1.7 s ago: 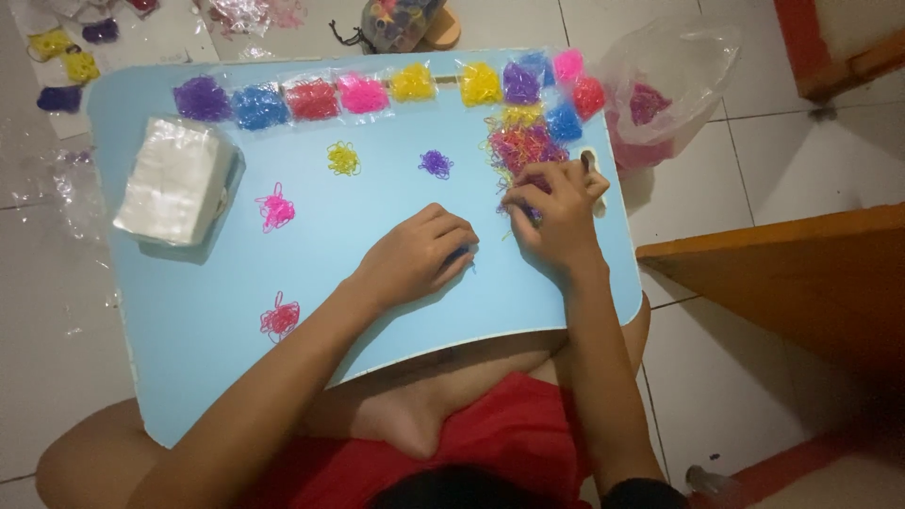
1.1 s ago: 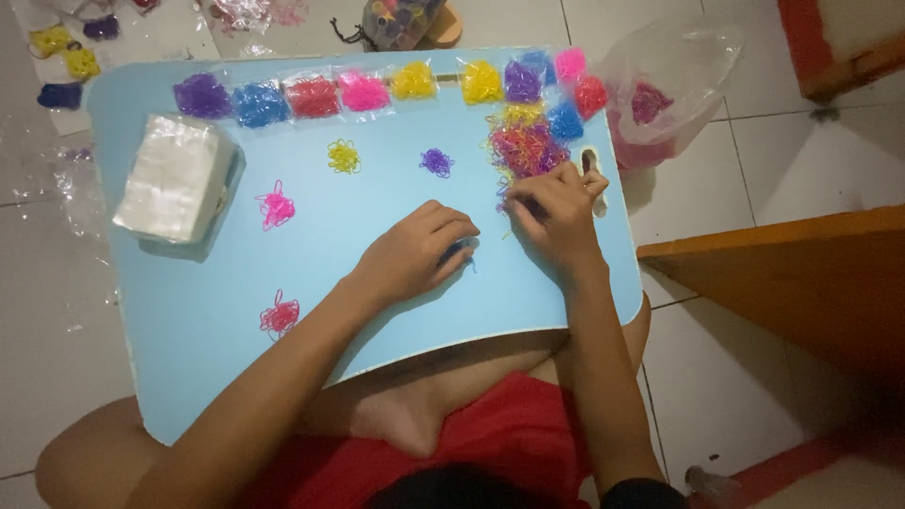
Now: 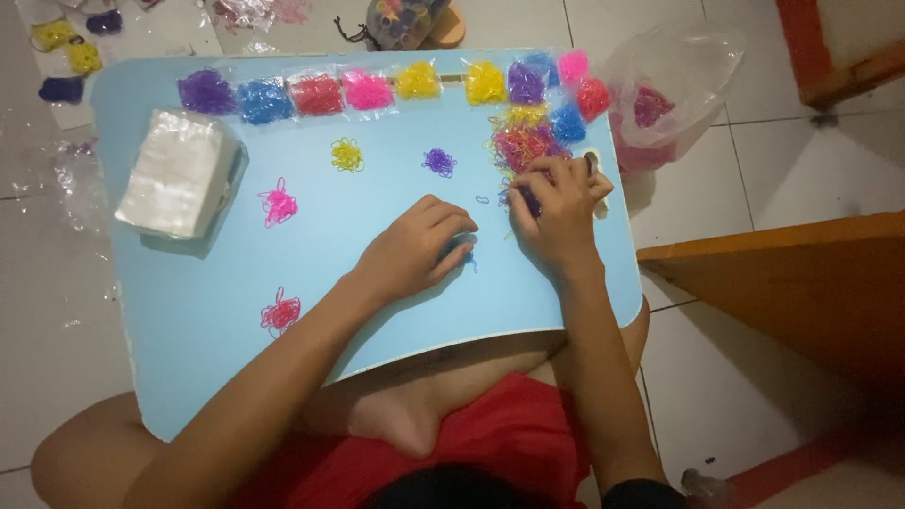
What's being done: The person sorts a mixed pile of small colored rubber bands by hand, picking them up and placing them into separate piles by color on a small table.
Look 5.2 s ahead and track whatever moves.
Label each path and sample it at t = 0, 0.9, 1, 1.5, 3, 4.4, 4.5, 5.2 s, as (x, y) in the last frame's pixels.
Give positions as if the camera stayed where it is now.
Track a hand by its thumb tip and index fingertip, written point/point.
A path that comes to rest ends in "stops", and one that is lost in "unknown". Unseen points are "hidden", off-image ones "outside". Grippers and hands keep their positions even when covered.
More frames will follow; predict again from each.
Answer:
red rubber band: hidden hidden hidden hidden hidden (480, 250) (482, 253) (297, 301)
left hand: (468, 247)/(472, 230) (468, 245)/(470, 223) (467, 245)/(469, 221) (447, 226)/(466, 212) (469, 265)/(485, 256) (477, 255)/(477, 248) (479, 256)/(476, 251) (293, 304)/(291, 309)
right hand: (510, 188)/(511, 185) (507, 196)/(507, 193) (506, 193)/(506, 191) (482, 218)/(478, 221) (556, 185)/(552, 181) (482, 248)/(480, 253) (484, 247)/(481, 252) (495, 220)/(495, 218)

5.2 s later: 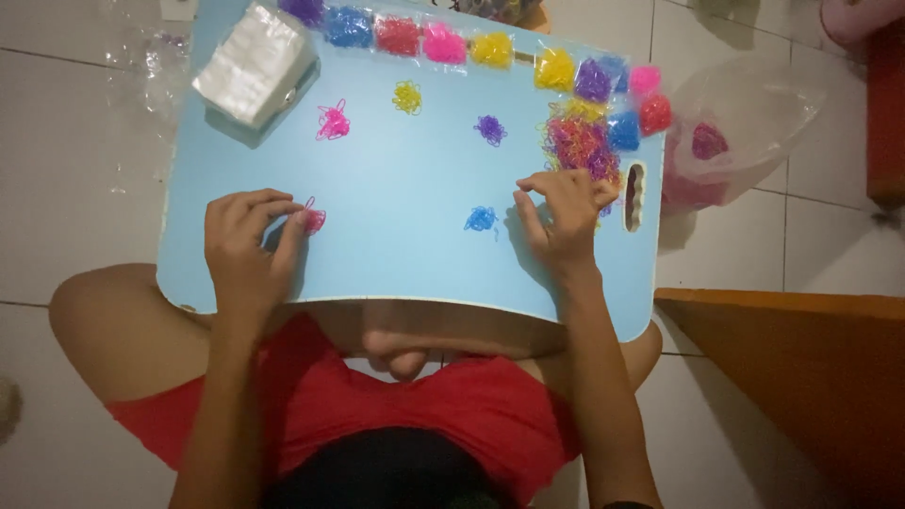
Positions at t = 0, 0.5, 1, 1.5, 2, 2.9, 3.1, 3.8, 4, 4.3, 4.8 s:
left hand: (303, 207)/(301, 212) (337, 229)/(322, 190) (322, 218)/(316, 214) (326, 217)/(318, 211) (326, 217)/(318, 211) (322, 218)/(312, 212) stops
right hand: (515, 184)/(516, 182) (525, 179)/(523, 182) (593, 182)/(583, 173) (562, 195)/(553, 197) (534, 210)/(532, 215) (594, 186)/(591, 172) (579, 177)/(584, 168) (582, 170)/(583, 169) (582, 170)/(583, 167) (567, 177)/(572, 173) (571, 172)/(572, 174)

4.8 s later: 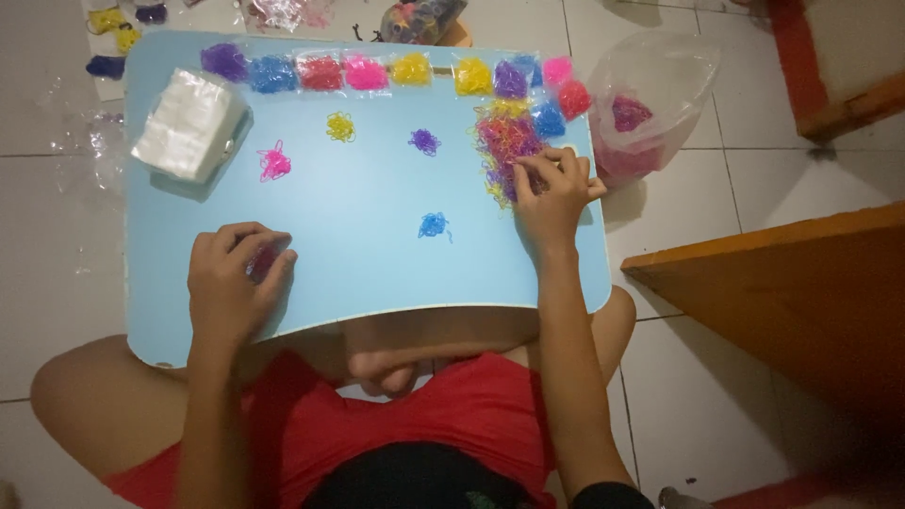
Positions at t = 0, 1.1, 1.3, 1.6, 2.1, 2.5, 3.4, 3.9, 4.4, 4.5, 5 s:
pink rubber band: hidden (433, 210) (348, 175) (278, 149) hidden hidden hidden hidden hidden hidden hidden
yellow rubber band: hidden hidden hidden hidden hidden hidden (472, 189) (356, 129) hidden hidden hidden
left hand: (293, 251)/(279, 241) (425, 215)/(427, 209) (341, 188)/(347, 181) (273, 160)/(270, 156) (291, 163)/(295, 144) (290, 166)/(294, 157) (466, 199)/(466, 189) (354, 121)/(351, 126) (355, 118)/(359, 111) (380, 131)/(387, 122) (428, 181)/(428, 181)
right hand: (515, 162)/(516, 164) (438, 202)/(433, 210) (448, 190)/(450, 198) (451, 193)/(455, 198) (507, 169)/(503, 163) (484, 171)/(482, 169) (469, 187)/(472, 181) (501, 158)/(502, 156) (484, 168)/(487, 165) (486, 165)/(488, 165) (482, 163)/(477, 161)

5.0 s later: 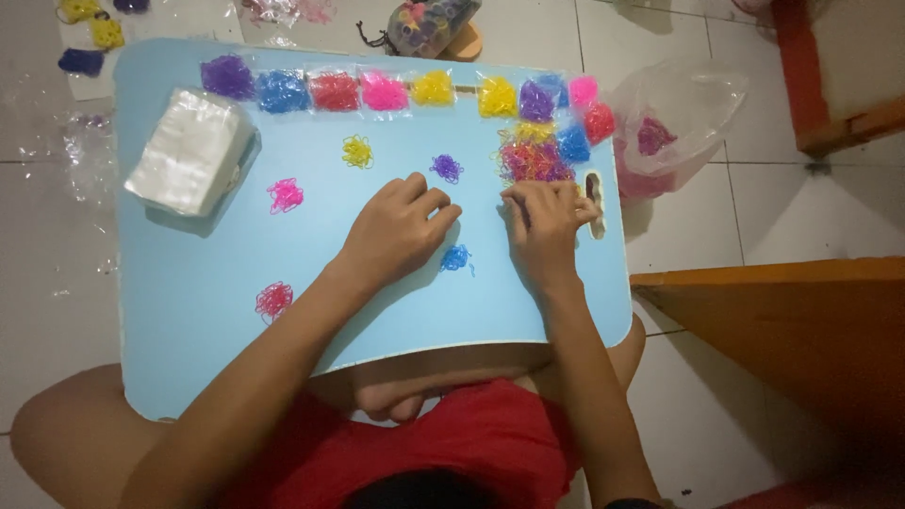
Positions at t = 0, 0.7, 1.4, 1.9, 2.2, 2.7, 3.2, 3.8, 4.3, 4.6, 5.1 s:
purple rubber band: (503, 197) (458, 184) stops
blue rubber band: hidden hidden hidden hidden hidden hidden hidden hidden (520, 202) (504, 226) (472, 242)
left hand: (447, 213)/(448, 214) (443, 224)/(449, 222) (473, 268)/(488, 258) (471, 259)/(476, 255) (471, 259)/(476, 254) (471, 261)/(476, 256) (468, 263)/(474, 257) (471, 261)/(482, 229) (467, 259)/(498, 216) (472, 261)/(470, 235) (457, 274)/(473, 227)
right hand: (506, 196)/(501, 194) (479, 221)/(461, 198) (560, 204)/(537, 198) (527, 222)/(532, 215) (526, 217)/(528, 216) (545, 193)/(543, 191) (529, 212)/(527, 213) (510, 213)/(508, 208) (525, 201)/(519, 200) (497, 227)/(501, 220) (463, 246)/(484, 248)

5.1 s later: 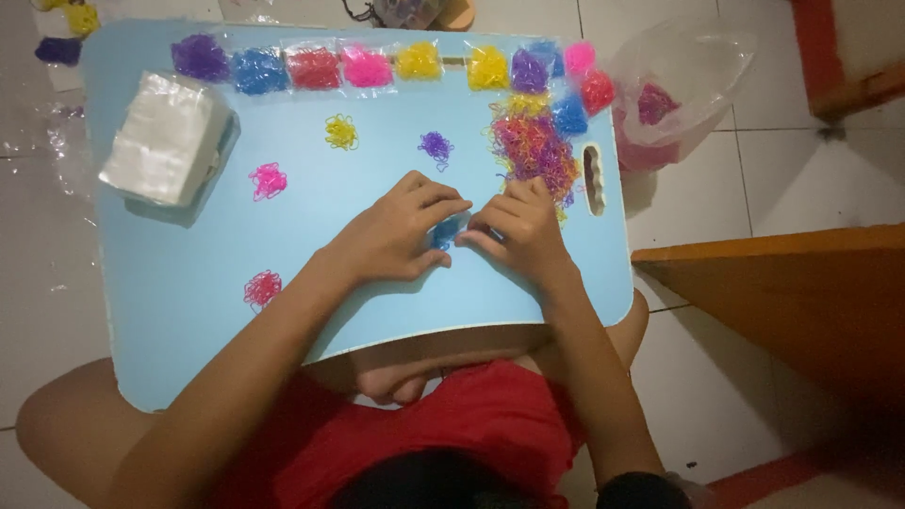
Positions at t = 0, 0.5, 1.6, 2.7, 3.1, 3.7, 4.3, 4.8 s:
left hand: (449, 260)/(465, 211) (463, 241)/(456, 243) (465, 247)/(457, 255) (467, 250)/(457, 252) (467, 248)/(456, 250) (468, 246)/(462, 246) (459, 219)/(465, 215) (460, 218)/(460, 220)
right hand: (454, 230)/(477, 232) (573, 164)/(557, 177) (562, 178)/(556, 167) (555, 160)/(550, 161) (549, 163)/(546, 164) (540, 162)/(541, 171) (473, 208)/(477, 215) (474, 209)/(480, 185)

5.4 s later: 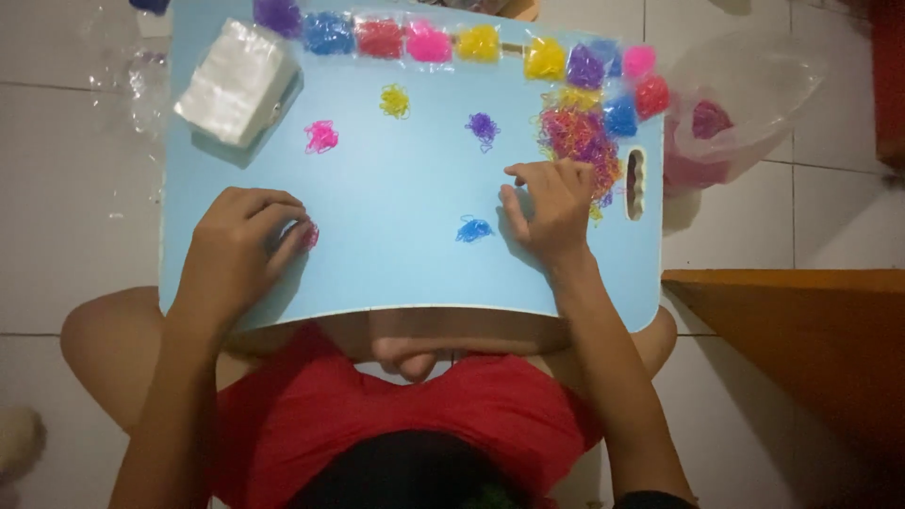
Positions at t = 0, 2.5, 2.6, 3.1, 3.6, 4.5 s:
left hand: (303, 224)/(300, 221) (328, 268)/(324, 220) (332, 266)/(326, 218) (335, 256)/(330, 214) (352, 257)/(330, 211) (354, 256)/(335, 217)

